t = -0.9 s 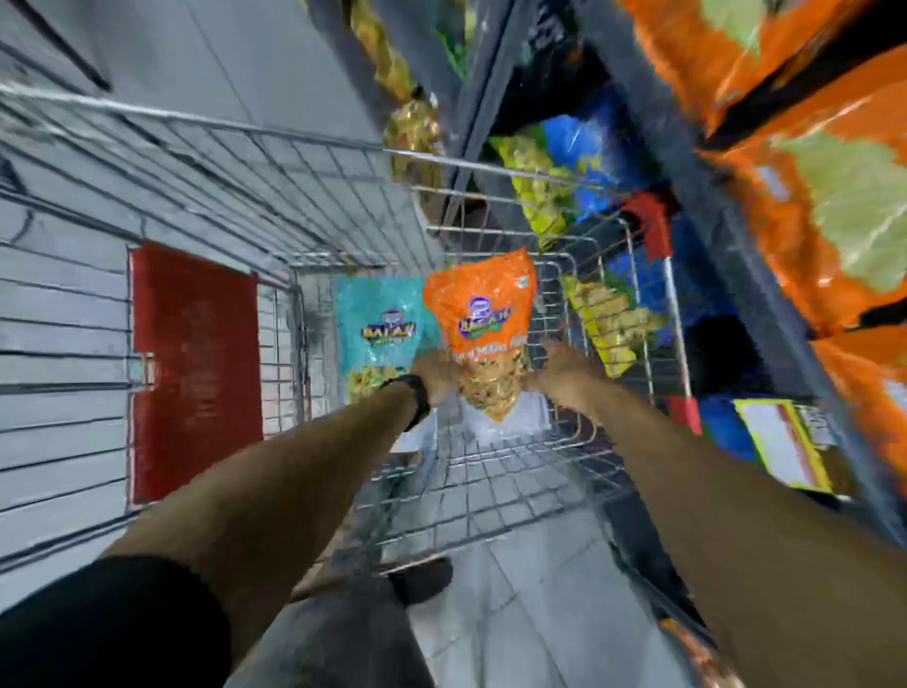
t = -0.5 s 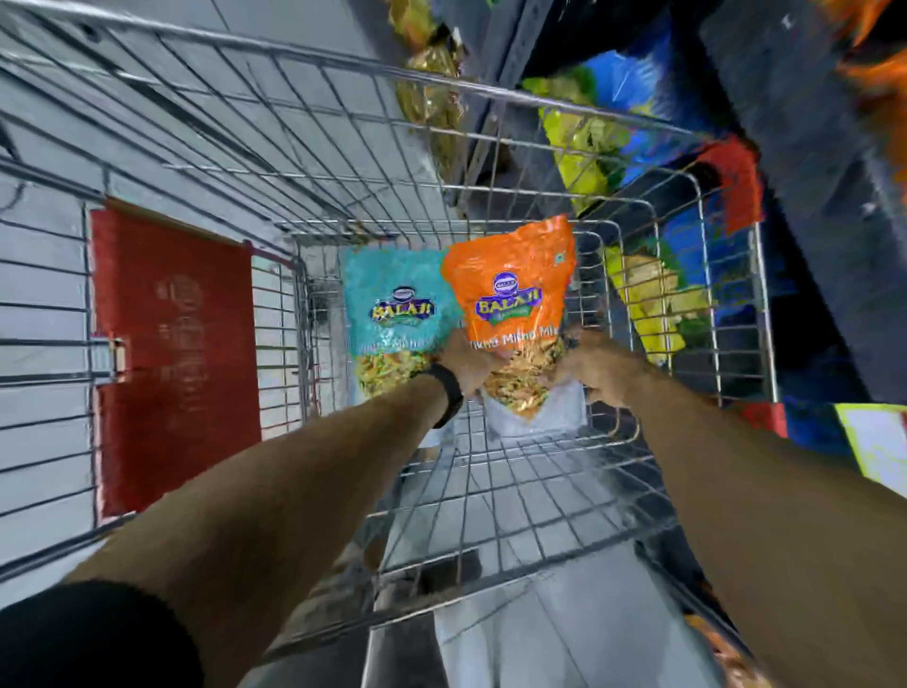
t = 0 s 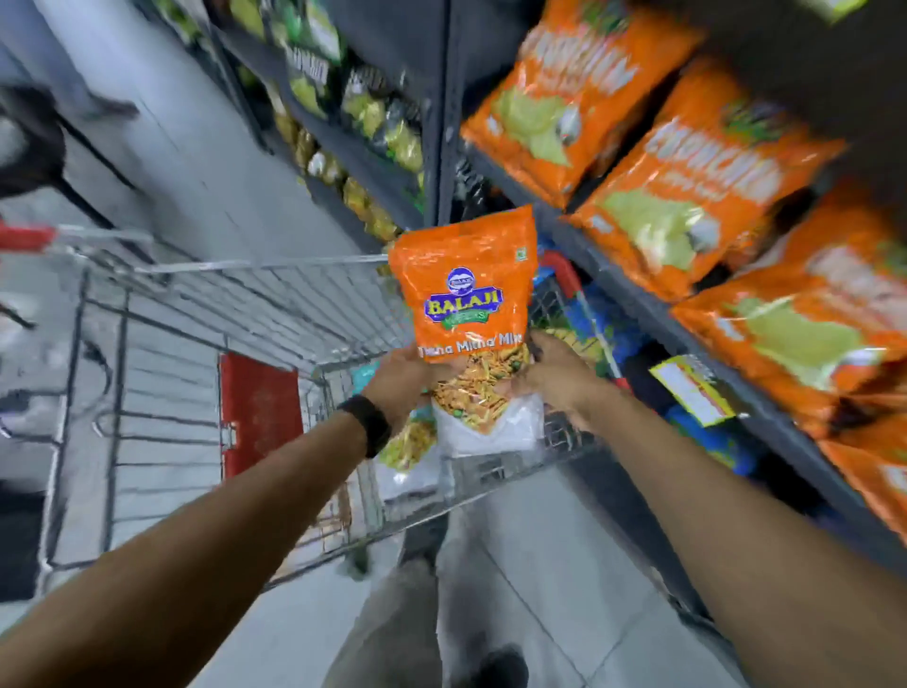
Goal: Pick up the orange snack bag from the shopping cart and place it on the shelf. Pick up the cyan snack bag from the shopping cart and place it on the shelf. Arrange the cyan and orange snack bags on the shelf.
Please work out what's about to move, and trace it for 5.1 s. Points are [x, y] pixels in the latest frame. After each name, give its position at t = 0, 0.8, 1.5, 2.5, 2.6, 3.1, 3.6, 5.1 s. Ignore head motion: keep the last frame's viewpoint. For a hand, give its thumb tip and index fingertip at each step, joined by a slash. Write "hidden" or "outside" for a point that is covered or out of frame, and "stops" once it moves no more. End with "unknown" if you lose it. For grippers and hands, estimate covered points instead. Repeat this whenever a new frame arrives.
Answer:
cyan Balaji Khatta Mitha Mix bag: [397, 428] hidden hidden [406, 421] [408, 428] [412, 428] [410, 351] hidden

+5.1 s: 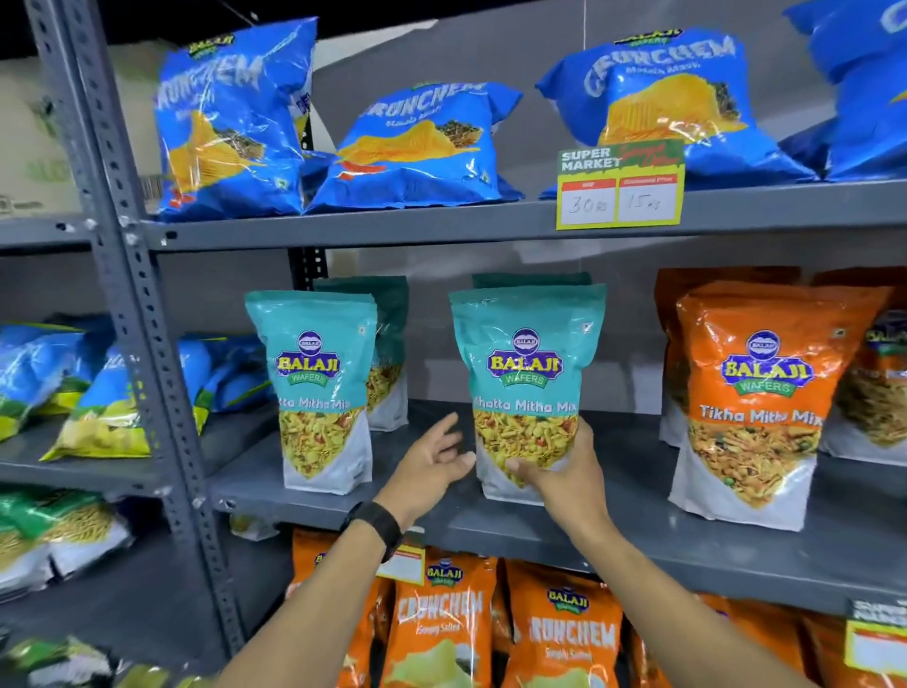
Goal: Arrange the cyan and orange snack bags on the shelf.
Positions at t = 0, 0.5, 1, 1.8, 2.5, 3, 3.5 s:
orange Balaji Tikha Mitha Mix bag: [758, 404] [758, 404] [758, 404] [758, 404] [758, 404] [777, 412] [802, 412]
cyan Balaji Khatta Mitha Mix bag: [526, 393] [513, 388] [489, 395] stops
cyan Balaji Khatta Mitha Mix bag: [317, 390] [315, 389] [329, 389] [332, 386] [340, 385] stops
left hand: [471, 460]/[454, 417] [353, 460]/[258, 403] [365, 469]/[292, 398] [363, 459]/[290, 395] [720, 490]/[680, 416] [825, 526]/[734, 444] outside/[752, 404]
right hand: [502, 464]/[556, 413] [449, 461]/[560, 404] [434, 480]/[535, 409] [446, 479]/[536, 412] [896, 472]/outside outside outside

